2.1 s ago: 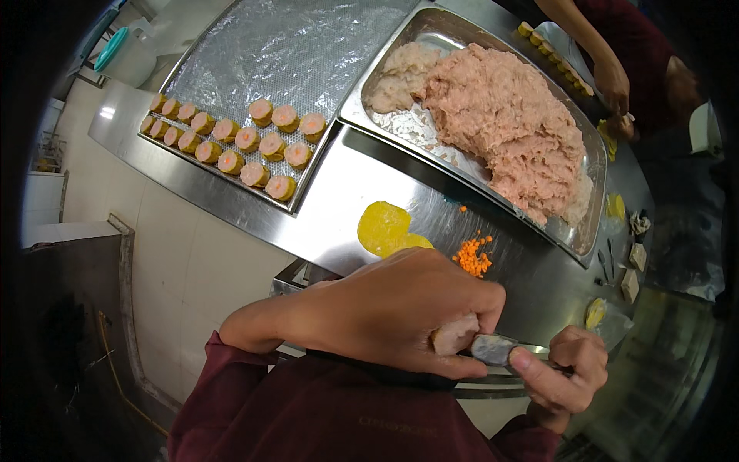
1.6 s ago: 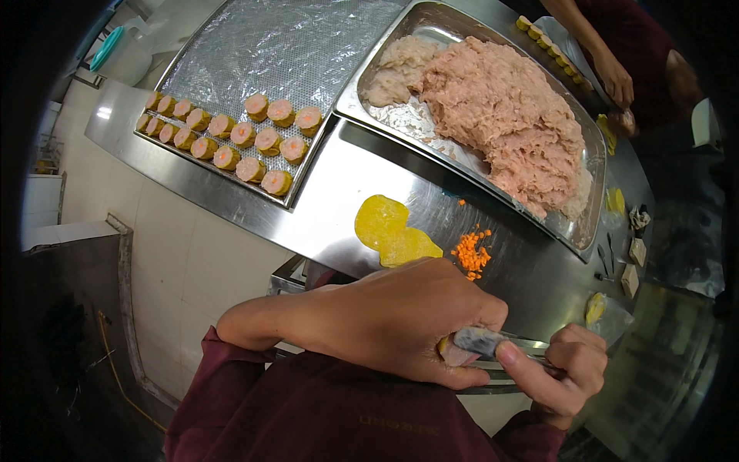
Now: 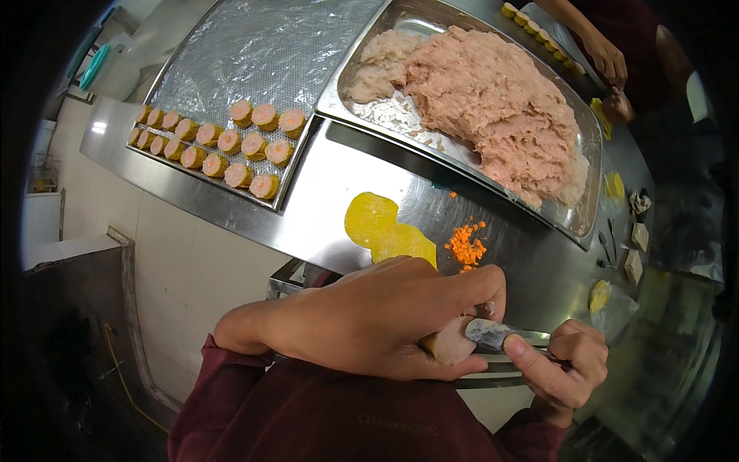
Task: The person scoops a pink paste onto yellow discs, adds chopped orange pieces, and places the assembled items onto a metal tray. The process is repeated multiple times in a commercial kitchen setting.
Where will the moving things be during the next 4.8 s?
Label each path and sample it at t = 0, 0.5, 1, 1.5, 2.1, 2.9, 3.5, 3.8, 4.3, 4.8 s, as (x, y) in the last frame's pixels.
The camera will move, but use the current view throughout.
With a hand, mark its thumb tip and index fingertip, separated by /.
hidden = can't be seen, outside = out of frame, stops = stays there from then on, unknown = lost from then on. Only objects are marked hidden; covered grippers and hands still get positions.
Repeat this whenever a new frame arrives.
yellow-wrapped dumpling with pink filling: (450, 341) (391, 312) (386, 291) (390, 294) (395, 302) (473, 316) (471, 313) (469, 318) stops
small metal spatula: (499, 337) (506, 269) (492, 267) (493, 278) (474, 252) (483, 311) (510, 331) (497, 327) (528, 328) (523, 329)
left hand: (475, 373)/(461, 335) (432, 336)/(412, 307) (421, 316)/(441, 275) (424, 322)/(430, 296) (425, 333)/(425, 307) (490, 338)/(473, 311) (487, 344)/(477, 307) (483, 339)/(476, 304) (492, 347)/(488, 308) (490, 352)/(470, 315)
right hand: (506, 347)/(506, 343) (521, 297)/(513, 275) (507, 292)/(503, 270) (506, 291)/(499, 283) (482, 266)/(485, 257) (482, 325)/(498, 309) (517, 343)/(516, 336) (521, 350)/(509, 336) (522, 338)/(527, 341) (516, 339)/(522, 340)

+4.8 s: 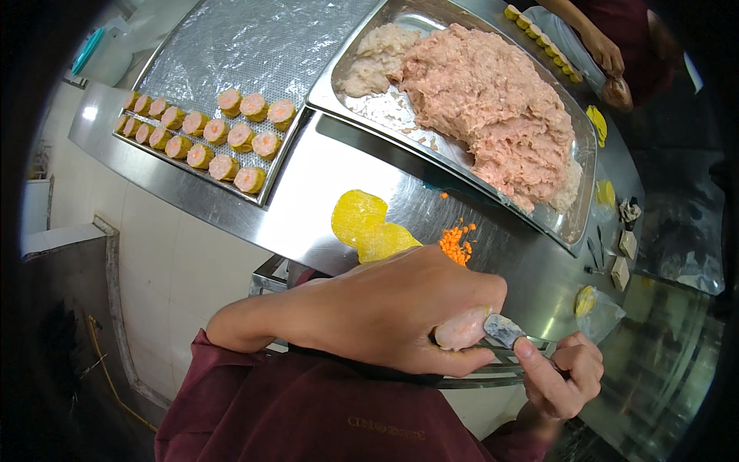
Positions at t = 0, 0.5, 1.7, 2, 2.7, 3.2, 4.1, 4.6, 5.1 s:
yellow-wrapped dumpling with pink filling: (461, 329) (459, 336) (458, 359) (455, 356) (451, 337) (452, 343) (441, 331) (364, 173) (354, 168)
small metal spatula: (513, 336) (508, 339) (495, 350) (494, 355) (501, 338) (506, 296) (497, 323) (495, 318) (497, 309)
small diced carrot piece: (458, 328) (460, 336) (461, 361) (459, 354) (455, 337) (453, 347) (445, 333) (360, 175) hidden
left hand: (480, 360)/(460, 323) (477, 369)/(457, 328) (484, 386)/(477, 342) (477, 383)/(457, 347) (472, 364)/(449, 330) (464, 404)/(550, 269) (462, 358)/(451, 325) (370, 194)/(373, 157) (358, 186)/(364, 160)
right hand: (505, 346)/(512, 348) (502, 350)/(509, 350) (496, 366)/(498, 362) (497, 366)/(499, 365) (497, 353)/(501, 349) (507, 312)/(509, 302) (519, 321)/(509, 330) (511, 325)/(504, 326) (515, 317)/(506, 319)

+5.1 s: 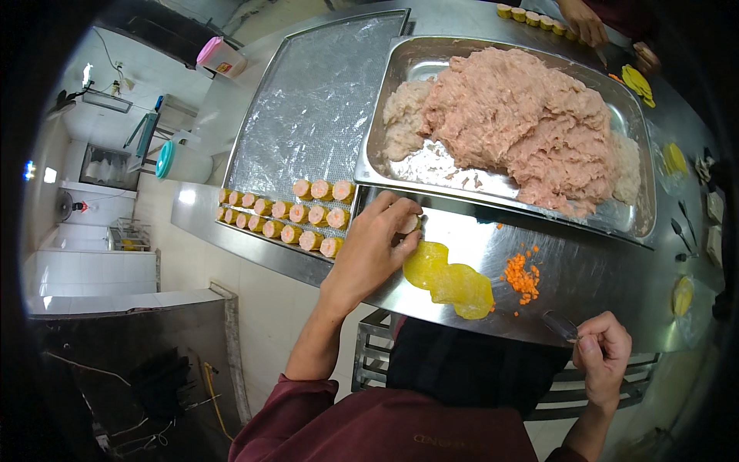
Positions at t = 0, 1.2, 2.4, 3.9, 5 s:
yellow-wrapped dumpling with pink filling: (409, 223) (290, 187) stops
small metal spatula: (565, 329) (573, 306) (480, 276) hidden hidden
left hand: (419, 236)/(419, 213) (293, 191)/(297, 182) (334, 255)/(530, 234) (225, 311)/(230, 312) (203, 317)/(210, 318)
right hand: (582, 335)/(577, 338) (585, 317)/(580, 314) (515, 308)/(509, 289) (482, 165)/(506, 155) (185, 123)/(197, 119)

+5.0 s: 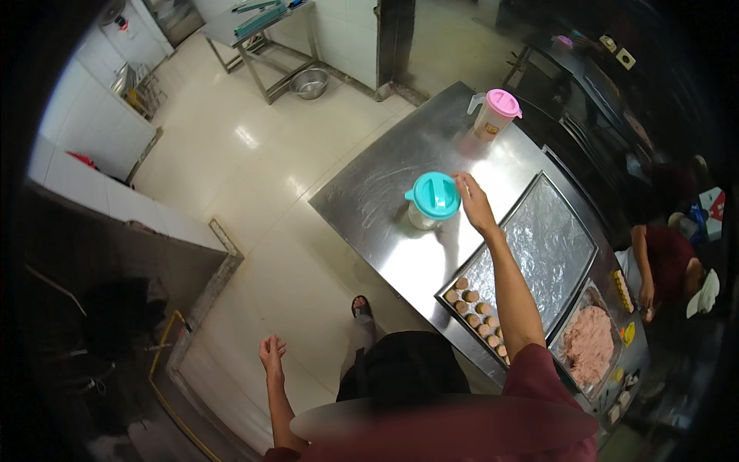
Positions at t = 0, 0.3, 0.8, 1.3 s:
clear pitcher with teal lid: (431, 203) (423, 223) (451, 291) (393, 405)
clear pitcher with pink lid: (494, 115) (494, 115) (494, 115) (450, 109)
left hand: (272, 337)/(275, 337) (276, 266)/(277, 267) (448, 112)/(449, 110) (443, 91)/(442, 103)
right hand: (457, 181)/(454, 177) (445, 226)/(449, 238) (483, 308)/(469, 312) (389, 447)/(382, 435)

